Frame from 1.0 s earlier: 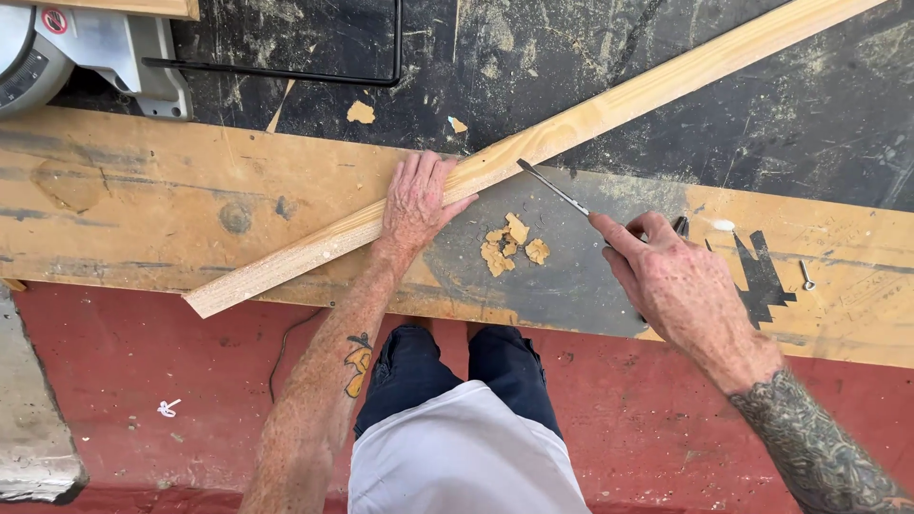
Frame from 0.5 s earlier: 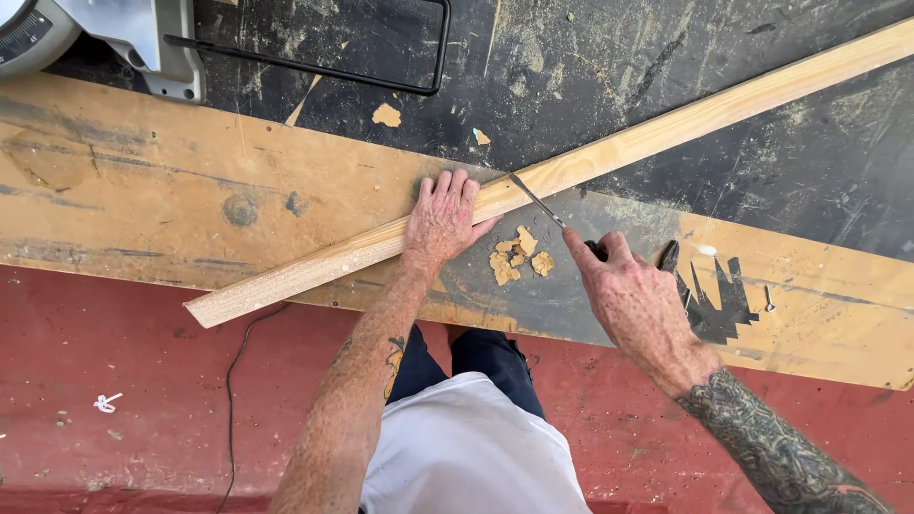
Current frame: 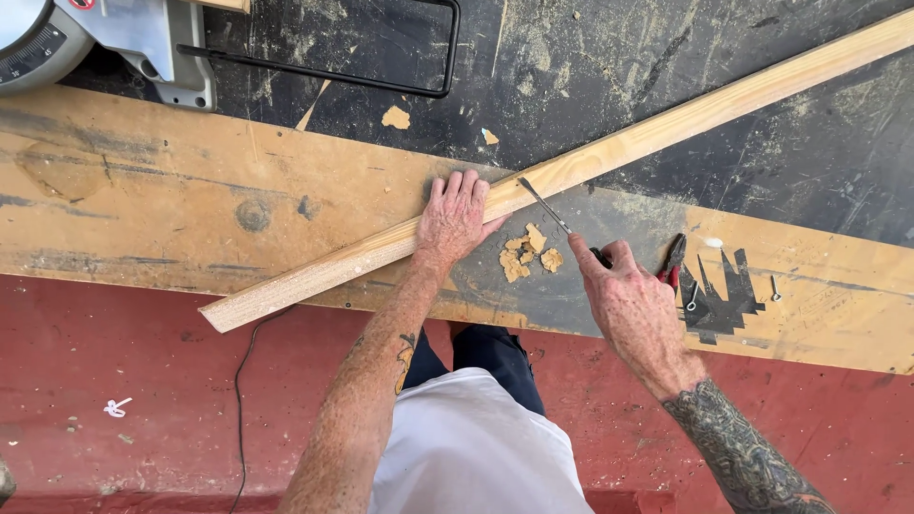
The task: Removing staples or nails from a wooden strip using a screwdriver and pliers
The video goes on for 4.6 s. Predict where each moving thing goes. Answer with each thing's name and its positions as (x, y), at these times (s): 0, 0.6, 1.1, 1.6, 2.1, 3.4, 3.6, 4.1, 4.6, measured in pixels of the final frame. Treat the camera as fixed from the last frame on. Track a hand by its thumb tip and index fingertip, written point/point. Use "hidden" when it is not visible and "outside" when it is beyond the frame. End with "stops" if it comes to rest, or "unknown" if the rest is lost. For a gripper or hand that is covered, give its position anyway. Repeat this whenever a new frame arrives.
long wooden strip: (554, 176) (550, 178) (543, 182) (543, 182) (562, 168) (629, 125) (629, 125) (629, 125) (588, 154)
screwdriver with black and yellow handle: (574, 237) (568, 217) (557, 161) (534, 166) (651, 217) (636, 271) (632, 273) (632, 270) (634, 279)
small wood chip: hidden hidden hidden hidden (512, 162) hidden hidden (480, 160) (482, 160)
left hand: (504, 222)/(479, 200) (507, 217)/(477, 193) (510, 212)/(477, 191) (507, 217)/(471, 197) (511, 209)/(486, 173) (498, 155)/(487, 160) (501, 154)/(492, 160) (449, 165)/(460, 147) (402, 248)/(388, 227)
right hand: (588, 275)/(573, 239) (590, 250)/(582, 218) (576, 170)/(570, 164) (560, 170)/(558, 174) (651, 242)/(658, 216) (592, 295)/(616, 278) (589, 294)/(614, 277) (589, 298)/(624, 277) (524, 188)/(521, 162)

